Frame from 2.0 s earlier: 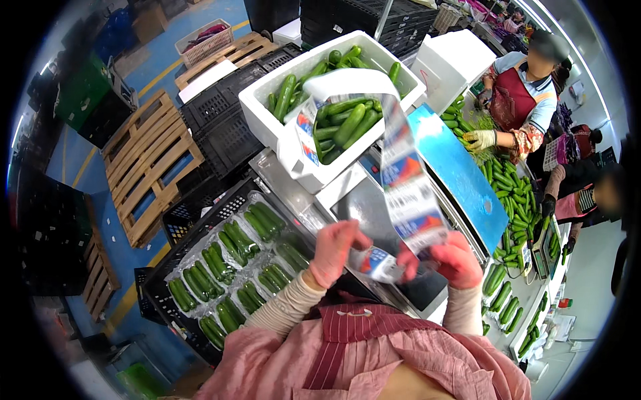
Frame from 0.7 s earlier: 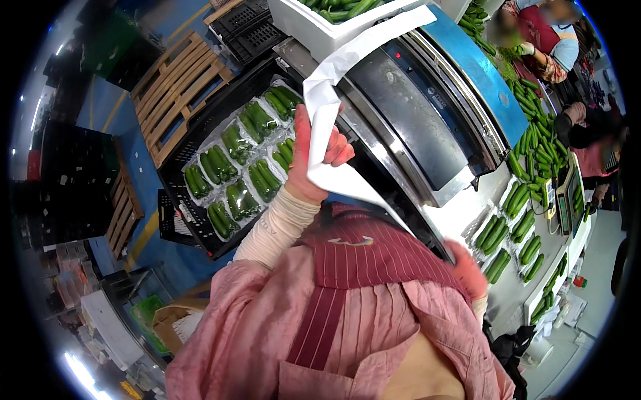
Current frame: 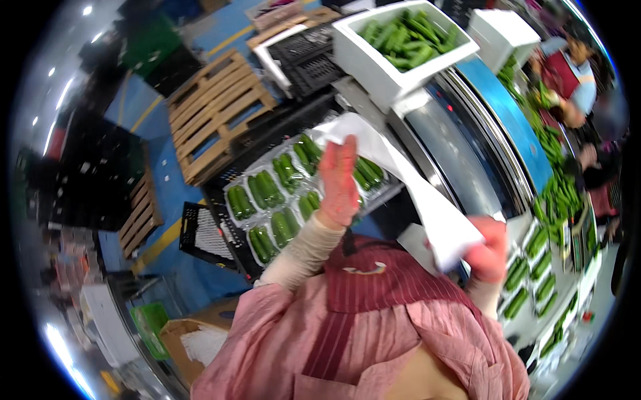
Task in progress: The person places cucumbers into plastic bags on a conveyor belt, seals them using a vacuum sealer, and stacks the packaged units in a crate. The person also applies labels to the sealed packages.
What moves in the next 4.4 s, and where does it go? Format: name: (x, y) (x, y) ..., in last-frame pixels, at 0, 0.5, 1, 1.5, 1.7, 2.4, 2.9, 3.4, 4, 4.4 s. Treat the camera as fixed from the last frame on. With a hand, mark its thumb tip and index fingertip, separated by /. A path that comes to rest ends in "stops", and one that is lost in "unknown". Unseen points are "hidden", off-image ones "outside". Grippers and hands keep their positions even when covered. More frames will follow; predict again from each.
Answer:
long white label backing strip: (416, 190) (513, 223) (486, 164) (412, 221) (402, 219) (397, 222) (394, 219) (370, 220) (356, 238) (354, 236)
blue, red and white label: hidden hidden hidden (400, 199) (397, 193) (393, 203) (389, 205) (376, 199) (334, 138) (341, 141)
left hand: (347, 136)/(350, 125) (459, 209)/(438, 139) (439, 208)/(449, 197) (386, 193)/(396, 169) (382, 195)/(392, 178) (393, 199)/(390, 167) (395, 204)/(395, 189) (378, 189)/(379, 185) (349, 235)/(352, 235) (347, 235)/(352, 234)
right hand: (472, 246)/(449, 245) (471, 214)/(455, 197) (517, 170)/(502, 167) (407, 175)/(398, 191) (397, 196)/(397, 195) (403, 198)/(406, 173) (396, 198)/(395, 175) (379, 180)/(379, 172) (330, 128)/(335, 126) (334, 131)/(339, 125)

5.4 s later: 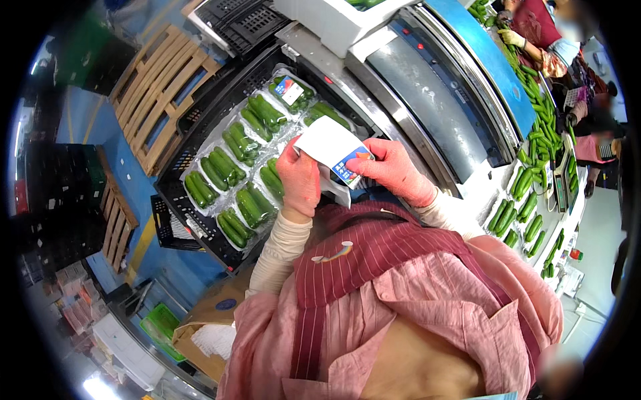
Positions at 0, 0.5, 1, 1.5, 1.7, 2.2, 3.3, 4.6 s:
long white label backing strip: (325, 142) (378, 192) (379, 200) (366, 212) (361, 215) (358, 211) (367, 184) (330, 225)
blue, red and white label: (353, 166) (375, 171) (370, 178) (334, 128) (328, 125) hidden (331, 122) (331, 122)
blue, red and white label: hidden hidden hidden hidden hidden hidden (396, 220) (322, 210)
left hand: (313, 140)/(309, 130) (375, 169)/(378, 154) (367, 169)/(371, 161) (354, 213)/(347, 216) (349, 217)/(349, 218) (347, 215)/(347, 215) (364, 197)/(356, 175) (327, 196)/(331, 196)
right hand: (351, 166)/(348, 160) (387, 170)/(392, 151) (380, 162)/(375, 153) (330, 111)/(332, 109) (320, 111)/(324, 105) (337, 117)/(328, 100) (380, 195)/(379, 191) (334, 173)/(328, 164)

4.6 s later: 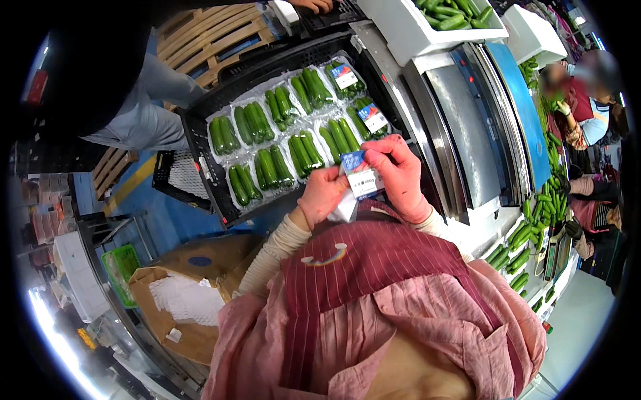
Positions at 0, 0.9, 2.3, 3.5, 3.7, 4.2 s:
long white label backing strip: (345, 207) (329, 203) (346, 135) (353, 195) (341, 202) (346, 209)
blue, red and white label: (360, 174) (321, 90) (315, 87) stops
blue, red and white label: hidden hidden (367, 167) (372, 175) (377, 162) (343, 140)
left hand: (352, 177)/(354, 179) (318, 200)/(320, 203) (330, 135)/(324, 118) (379, 178)/(379, 167) (368, 180)/(366, 180) (338, 208)/(337, 208)
right hand: (372, 152)/(370, 142) (317, 79)/(321, 79) (363, 162)/(357, 159) (382, 167)/(382, 157) (387, 153)/(390, 150) (339, 125)/(344, 126)

